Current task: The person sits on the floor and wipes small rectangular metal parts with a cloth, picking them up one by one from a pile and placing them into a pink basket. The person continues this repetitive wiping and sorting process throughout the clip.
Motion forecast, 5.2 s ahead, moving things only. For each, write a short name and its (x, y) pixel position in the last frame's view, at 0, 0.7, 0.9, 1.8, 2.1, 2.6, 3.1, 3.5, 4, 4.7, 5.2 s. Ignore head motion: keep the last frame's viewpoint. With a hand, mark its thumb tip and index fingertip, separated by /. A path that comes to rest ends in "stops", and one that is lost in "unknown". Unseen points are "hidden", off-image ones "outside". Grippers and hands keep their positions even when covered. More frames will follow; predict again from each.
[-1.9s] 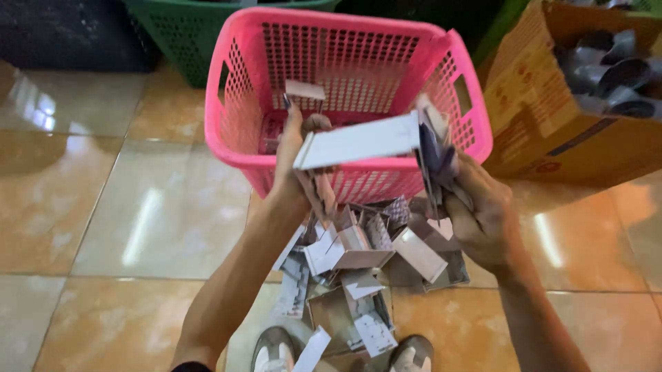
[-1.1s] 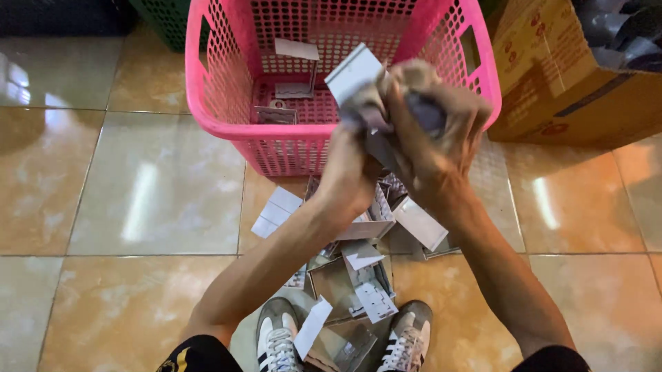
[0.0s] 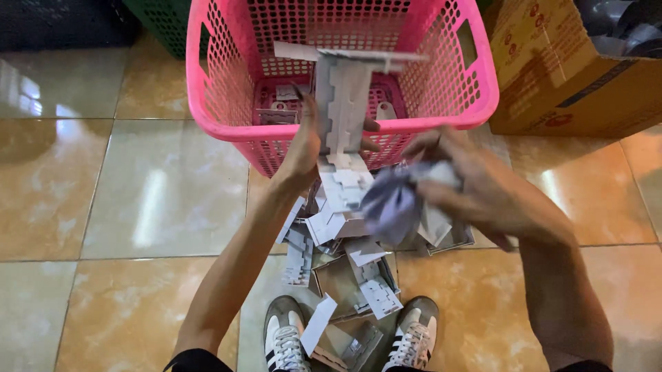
purple, pink and white cloth: (405, 202) (388, 194) (388, 210) (453, 48) (440, 119) (378, 78) (354, 73) (339, 71) (448, 113) (376, 145) (381, 123)
U-shaped gray metal part: (344, 114) (380, 145) (362, 130) (367, 172) (389, 183) (342, 323) stops
U-shaped gray metal part: (298, 67) (298, 67) (298, 67) (298, 67) (298, 67) (298, 67) (313, 83) (310, 48) (398, 81) (399, 135) (386, 169)
left hand: (300, 101)/(359, 95) (347, 117)/(377, 150) (331, 103)/(370, 118) (343, 161)/(373, 169) (365, 179)/(376, 159) (331, 44)/(322, 44) (302, 64)/(299, 52) outside (323, 70)/(376, 86) (334, 125)/(386, 131) (338, 126)/(344, 129)
right hand: (417, 191)/(407, 158) (388, 208)/(374, 199) (405, 220)/(387, 209) (461, 59)/(475, 34) (450, 105)/(445, 91) (367, 72)/(367, 55) (325, 68)/(323, 53) (335, 58)/(335, 45) (425, 109)/(420, 60) (387, 168)/(388, 161) (397, 145)/(400, 131)

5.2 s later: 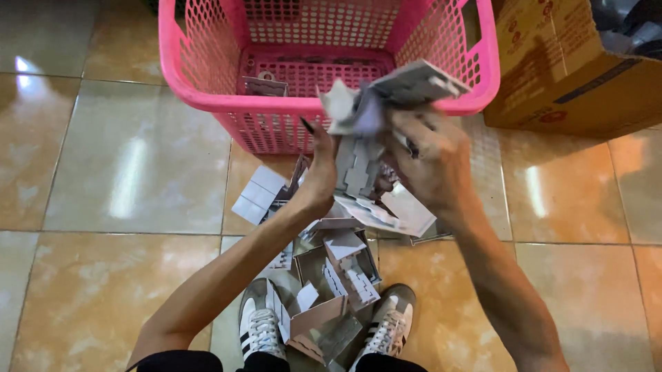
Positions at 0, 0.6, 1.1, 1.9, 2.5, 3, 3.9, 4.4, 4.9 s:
purple, pink and white cloth: (360, 112) (355, 136) (412, 164) (411, 166) (396, 120) (339, 177) (365, 163) (450, 282) (421, 245)
U-shaped gray metal part: (364, 160) (357, 151) (380, 142) (375, 128) (375, 172) (383, 149) (351, 221) (366, 148) (349, 166)
left hand: (315, 112)/(325, 113) (296, 123)/(354, 133) (317, 120)/(375, 141) (346, 163)/(364, 132) (330, 200)/(367, 138) (339, 192)/(359, 144) (306, 146)/(353, 149) (312, 133)/(346, 139) (305, 121)/(354, 147)
right hand: (376, 136)/(379, 121) (383, 157)/(382, 147) (395, 138)/(406, 115) (393, 196)/(390, 183) (401, 131)/(406, 119) (363, 185)/(364, 171) (366, 192)/(360, 177) (435, 269)/(422, 264) (412, 215)/(405, 213)

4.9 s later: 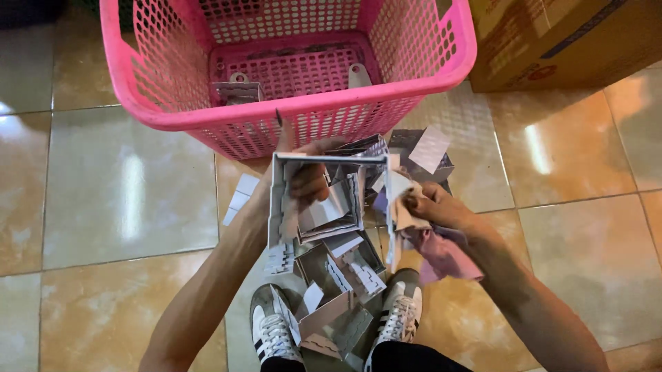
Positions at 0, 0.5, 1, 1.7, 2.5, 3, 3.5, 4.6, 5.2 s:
purple, pink and white cloth: (419, 232) (366, 202) (363, 153) (422, 215) (384, 266) (378, 170) (345, 189) (425, 162) (366, 48)
U-shaped gray metal part: (331, 163) (342, 164) (326, 185) (352, 218) (338, 196) (331, 198) (350, 251) (313, 174) (367, 222)
left hand: (279, 121)/(336, 141) (309, 158)/(342, 158) (335, 177)/(362, 179) (342, 166)/(361, 189) (307, 161)/(352, 157) (321, 187)/(337, 193) (333, 204)/(347, 199) (268, 96)/(289, 97) (321, 138)/(305, 104)
right hand: (406, 203)/(400, 201) (365, 206)/(372, 184) (354, 173)/(358, 149) (409, 208)/(406, 187) (358, 219)/(348, 227) (387, 169)/(401, 133) (363, 186)/(362, 169) (442, 146)/(444, 105) (386, 14)/outside

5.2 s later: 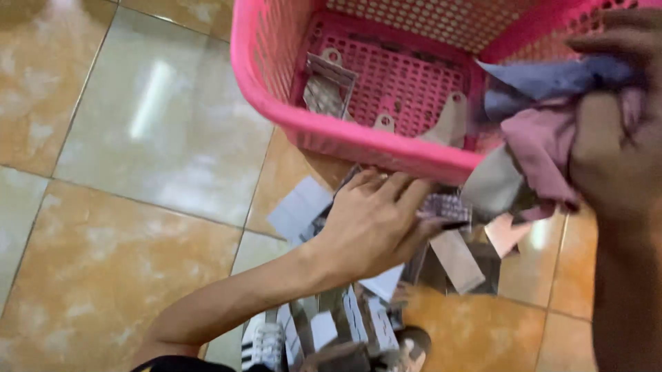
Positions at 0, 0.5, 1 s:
purple, pink and white cloth: (538, 129) (444, 113) (402, 106)
U-shaped gray metal part: (331, 83) (342, 51) (351, 27)
left hand: (437, 215)/(432, 167) (353, 18)/outside (344, 104)/(322, 84)
right hand: (590, 102)/(578, 49) (364, 139)/(371, 140) (368, 68)/(372, 63)

